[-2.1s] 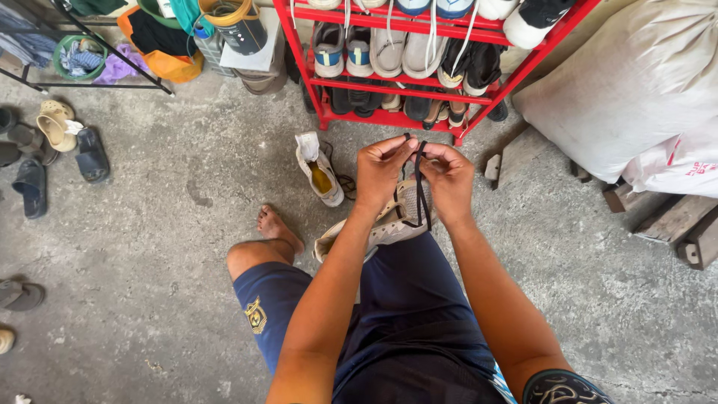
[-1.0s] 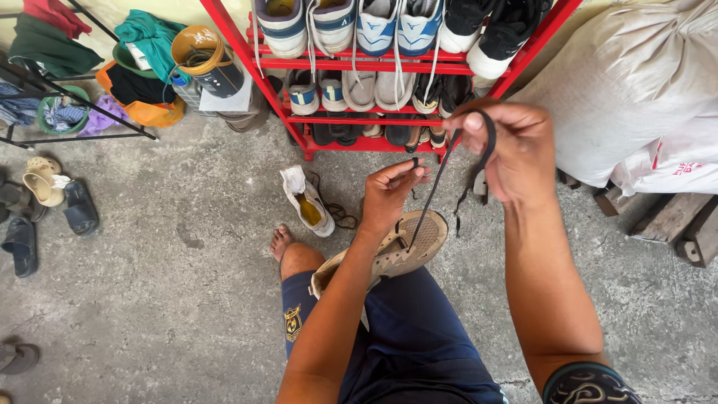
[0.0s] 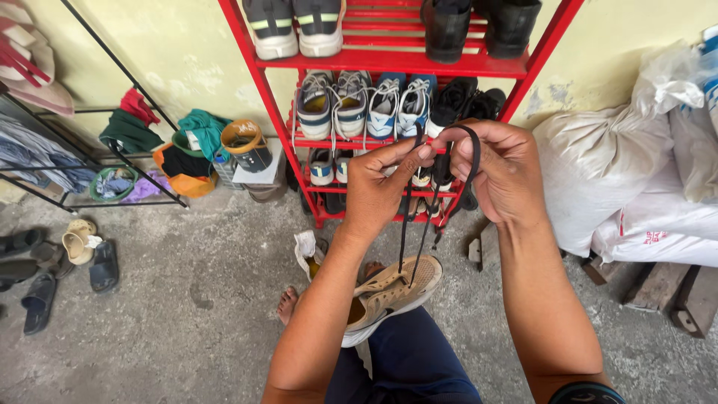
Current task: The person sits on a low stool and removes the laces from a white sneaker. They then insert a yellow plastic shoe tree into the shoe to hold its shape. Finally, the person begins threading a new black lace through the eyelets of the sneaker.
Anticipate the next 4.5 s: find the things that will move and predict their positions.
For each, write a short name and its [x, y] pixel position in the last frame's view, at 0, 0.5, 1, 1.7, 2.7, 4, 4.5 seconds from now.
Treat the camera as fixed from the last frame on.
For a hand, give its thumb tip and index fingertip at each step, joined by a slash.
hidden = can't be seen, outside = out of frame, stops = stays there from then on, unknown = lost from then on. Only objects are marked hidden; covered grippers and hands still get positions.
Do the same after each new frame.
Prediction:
white sneaker with black swoosh: [388, 296] [396, 360] [397, 393] [390, 294] [398, 273] [413, 280] [412, 272]
black shoelace: [433, 196] [466, 208] [476, 191] [409, 222] [425, 249] stops
left hand: [423, 154]/[428, 140] [442, 112]/[445, 92] [458, 44]/[460, 27] [401, 51]/[399, 70] [422, 251]/[415, 251] [428, 254]/[421, 252] [426, 226]/[426, 234]
right hand: [465, 141]/[452, 134] [559, 86]/[526, 80] outside [427, 214]/[426, 202] [428, 236]/[425, 240] [424, 227]/[428, 225] [446, 209]/[433, 196]

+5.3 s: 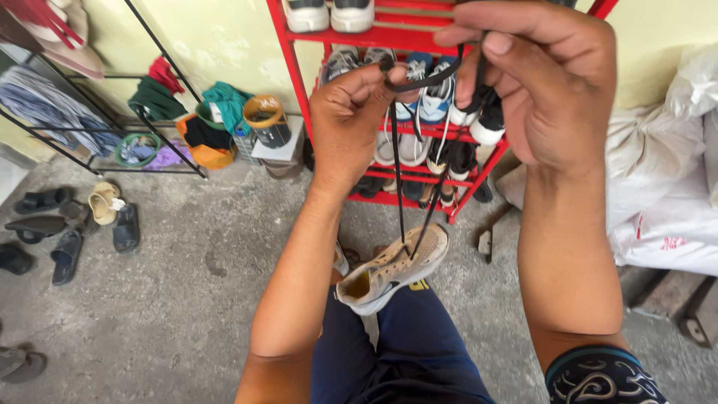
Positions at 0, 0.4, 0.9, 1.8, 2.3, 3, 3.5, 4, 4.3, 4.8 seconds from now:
white sneaker with black swoosh: [393, 268] [396, 325] [401, 382] [401, 302] [402, 271] [399, 255] [398, 254] [405, 263] stops
black shoelace: [426, 151] [453, 163] [474, 181] [476, 185] [477, 187] [426, 250] [426, 252] [434, 258] [460, 252] [462, 234]
left hand: [398, 84]/[404, 74] [376, 4]/outside outside unknown
right hand: [497, 37]/[475, 26] outside outside unknown

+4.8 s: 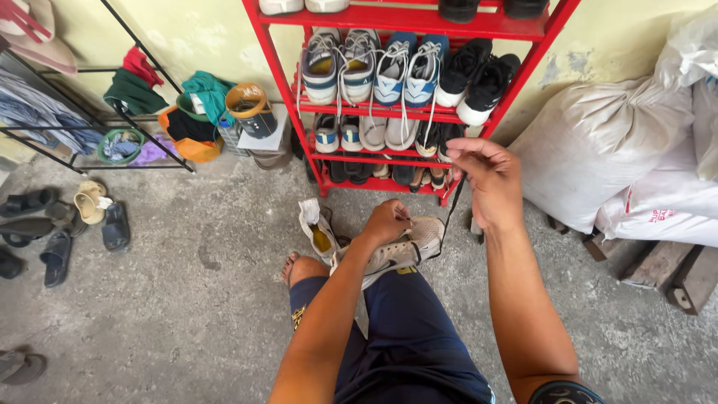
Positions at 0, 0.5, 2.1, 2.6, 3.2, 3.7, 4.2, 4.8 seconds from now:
white sneaker with black swoosh: [395, 249] [381, 281] hidden [392, 250] [398, 246] [404, 241] [390, 240] [373, 292]
black shoelace: [448, 219] [436, 215] hidden [417, 237] [423, 224] [424, 227] [407, 170] [401, 126]
left hand: [409, 223]/[405, 216] [406, 118]/[398, 107] unknown
right hand: [455, 154]/[452, 143] [485, 21]/outside [403, 171]/[391, 149] [421, 224]/[421, 220] [419, 222]/[419, 219] [439, 200]/[428, 200] [457, 104]/[454, 89] outside

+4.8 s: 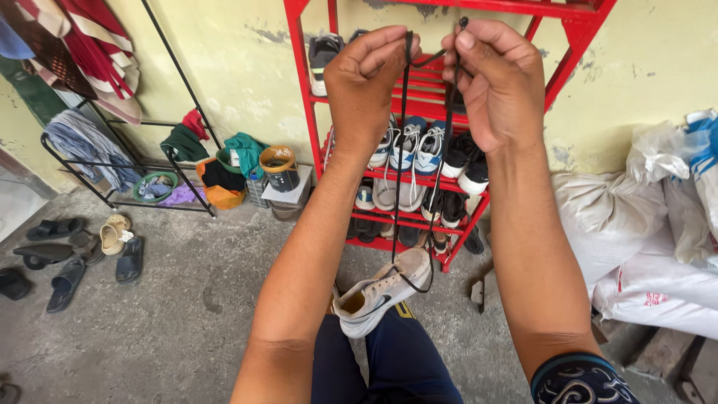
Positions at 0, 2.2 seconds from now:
white sneaker with black swoosh: [384, 292] [383, 308]
black shoelace: [421, 163] [430, 148]
left hand: [405, 49]/[403, 29] outside

